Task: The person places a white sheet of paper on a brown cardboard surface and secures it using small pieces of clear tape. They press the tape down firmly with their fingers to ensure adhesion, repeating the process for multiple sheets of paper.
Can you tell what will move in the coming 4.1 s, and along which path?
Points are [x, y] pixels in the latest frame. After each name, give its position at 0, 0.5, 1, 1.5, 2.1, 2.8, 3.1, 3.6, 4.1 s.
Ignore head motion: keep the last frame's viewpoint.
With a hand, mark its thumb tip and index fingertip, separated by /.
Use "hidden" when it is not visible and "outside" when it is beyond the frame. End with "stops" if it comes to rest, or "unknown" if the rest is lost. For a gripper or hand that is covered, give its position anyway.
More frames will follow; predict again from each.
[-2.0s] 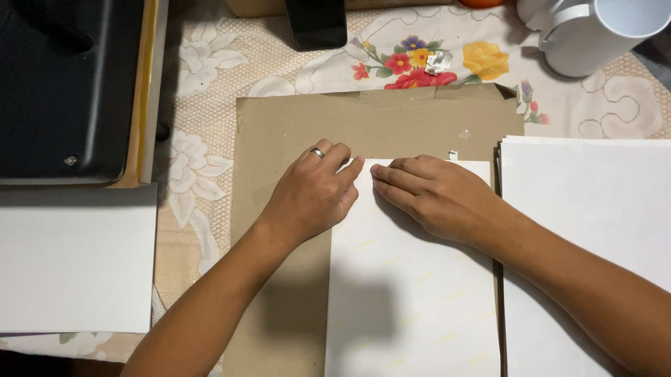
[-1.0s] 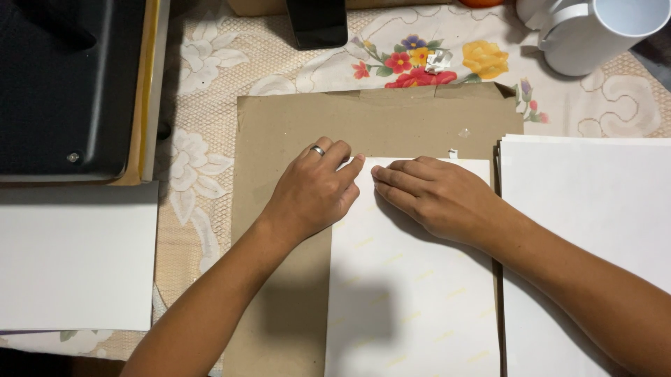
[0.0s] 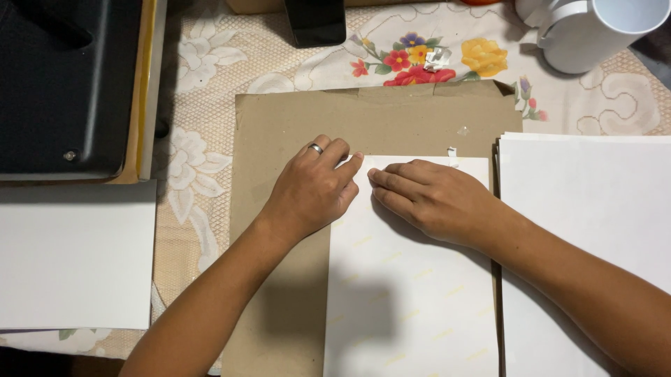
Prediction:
small piece of tape: [366, 168] [364, 173] [364, 186] [372, 162] [368, 158] [412, 111] [425, 94] [432, 63] hidden
left hand: [347, 171]/[360, 159] [347, 169]/[360, 158] [347, 169]/[361, 157] [346, 168]/[361, 157] [360, 178]/[363, 159] stops
right hand: [387, 199]/[377, 190] [383, 204]/[371, 196] [380, 213]/[372, 205] [395, 185]/[383, 178] [392, 182]/[373, 158] [425, 128]/[423, 97] [430, 86]/[446, 60] [450, 50]/[449, 28] [474, 112]/[468, 100]

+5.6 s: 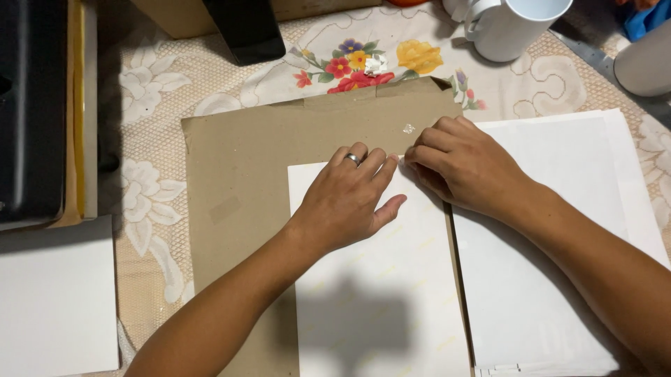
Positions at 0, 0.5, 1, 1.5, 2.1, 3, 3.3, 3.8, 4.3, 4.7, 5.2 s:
small piece of tape: [403, 160] [404, 161] [404, 160] [405, 161] [405, 163] [406, 167] [409, 169] [412, 172] [413, 177] [419, 183] [409, 81]
right hand: [416, 168]/[415, 165] [415, 171]/[417, 171] [415, 170]/[416, 169] [416, 172]/[415, 169] [416, 176]/[419, 174] [418, 183]/[421, 180] [421, 184]/[424, 179] [427, 188]/[428, 181] [428, 186]/[428, 180] [419, 195]/[435, 187] [422, 85]/[429, 74]

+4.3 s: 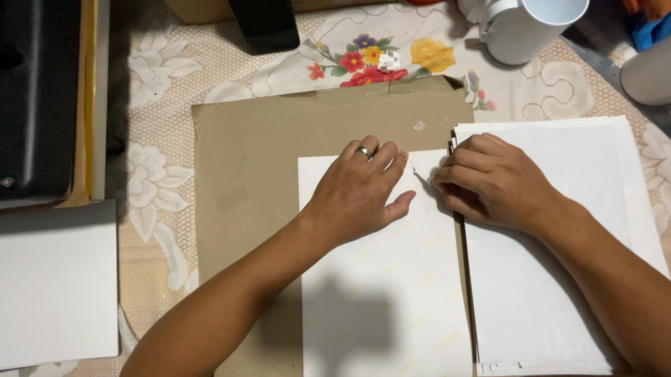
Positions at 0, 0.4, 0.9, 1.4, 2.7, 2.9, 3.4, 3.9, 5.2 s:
white paper sheet with yellow-marked back: [382, 265] [382, 265] [382, 265] [382, 265] [378, 262] [378, 259] [382, 297] [385, 339] [370, 272]
small piece of tape: [424, 175] [431, 181] [424, 79] [385, 63] hidden hidden hidden hidden hidden
left hand: [412, 193]/[401, 156] [413, 192]/[401, 157] [412, 191]/[402, 156] [411, 192]/[400, 154] [385, 218]/[378, 146] [387, 215]/[372, 152] [389, 226]/[395, 174] [383, 284]/[402, 231] [219, 279]/[220, 225]
right hand: [437, 185]/[437, 179] [428, 193]/[445, 186] [436, 84]/[444, 74] [385, 60]/[397, 48] outside/[509, 331] outside/[498, 344] [510, 348]/[517, 296] [427, 236]/[460, 213] [455, 191]/[440, 170]

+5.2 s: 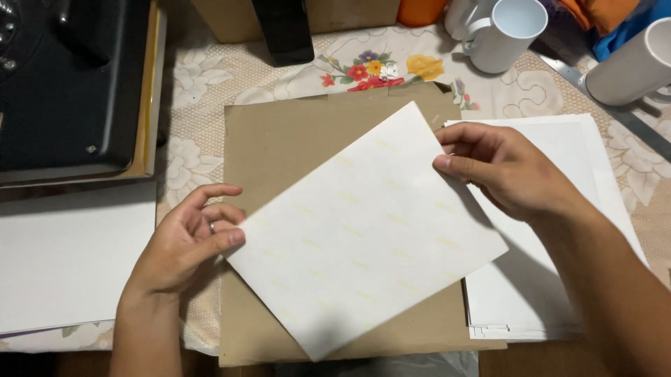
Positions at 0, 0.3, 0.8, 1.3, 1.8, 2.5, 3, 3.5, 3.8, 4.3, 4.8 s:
white paper sheet with yellow-marked back: [367, 228] [382, 241] [353, 232] [376, 181] [364, 185] [364, 184] [366, 183] [330, 161] [322, 187] [306, 207] [306, 205]
left hand: [241, 239]/[242, 197] [292, 224]/[300, 186] [302, 163]/[300, 144] [257, 304]/[272, 290] [304, 265]/[323, 257] [332, 285]/[325, 261] [303, 222]/[298, 150] [315, 173]/[244, 32] [300, 169]/[283, 112] [311, 165]/[312, 132] [365, 176]/[364, 152]
right hand: [438, 164]/[425, 148] [376, 145]/[366, 144] [364, 156]/[364, 146] [497, 243]/[491, 224] [364, 285]/[364, 275] [360, 280]/[347, 275] [426, 198]/[443, 151] [377, 120]/[347, 107] [308, 133]/[276, 119] [398, 157]/[395, 147] [380, 161]/[382, 156]

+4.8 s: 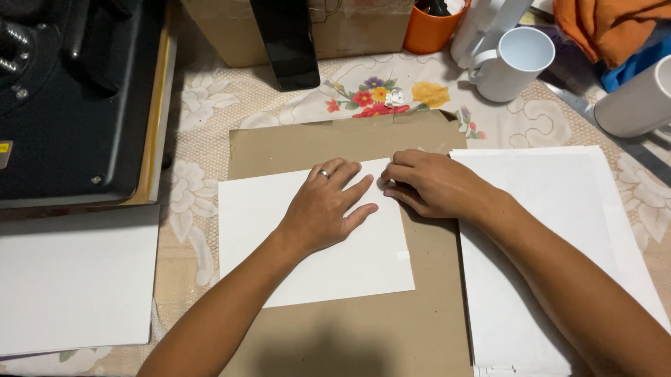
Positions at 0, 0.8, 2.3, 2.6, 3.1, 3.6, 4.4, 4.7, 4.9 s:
white paper sheet with yellow-marked back: [312, 230] [312, 230] [312, 230] [312, 230] [312, 230] [312, 230] [313, 234] [313, 231] [327, 213]
left hand: [372, 205]/[371, 180] [372, 206]/[373, 186] [373, 204]/[374, 184] [372, 206]/[373, 186] [372, 206]/[371, 188] [372, 207]/[369, 192] [365, 222]/[351, 166] [365, 199]/[358, 155] [352, 144]/[350, 122]
right hand: [388, 192]/[390, 186] [384, 190]/[384, 189] [398, 180]/[400, 179] [394, 187]/[391, 179] [390, 190]/[385, 180] [388, 183]/[379, 180] [421, 210]/[421, 180] [432, 226]/[435, 189] [435, 214]/[433, 179]

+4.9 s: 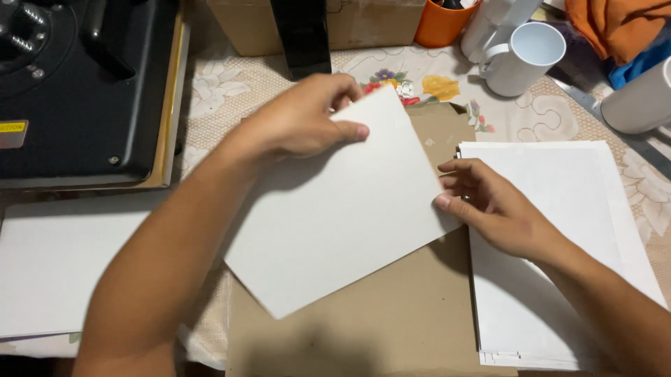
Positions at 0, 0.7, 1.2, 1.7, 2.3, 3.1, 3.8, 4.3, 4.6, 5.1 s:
white paper sheet with yellow-marked back: [335, 199] [385, 253] stops
left hand: [363, 130]/[361, 108] [316, 180]/[325, 165] [323, 179]/[322, 180] [332, 169]/[332, 174] [327, 175]/[324, 175] [330, 166]/[324, 169] [334, 168]/[326, 173] [332, 161]/[326, 169] stops
right hand: [441, 201]/[440, 168] [412, 181]/[408, 137] [347, 226]/[345, 196] [349, 226]/[344, 196] [349, 227]/[344, 197] [349, 226]/[343, 195] [348, 228]/[338, 198] stops

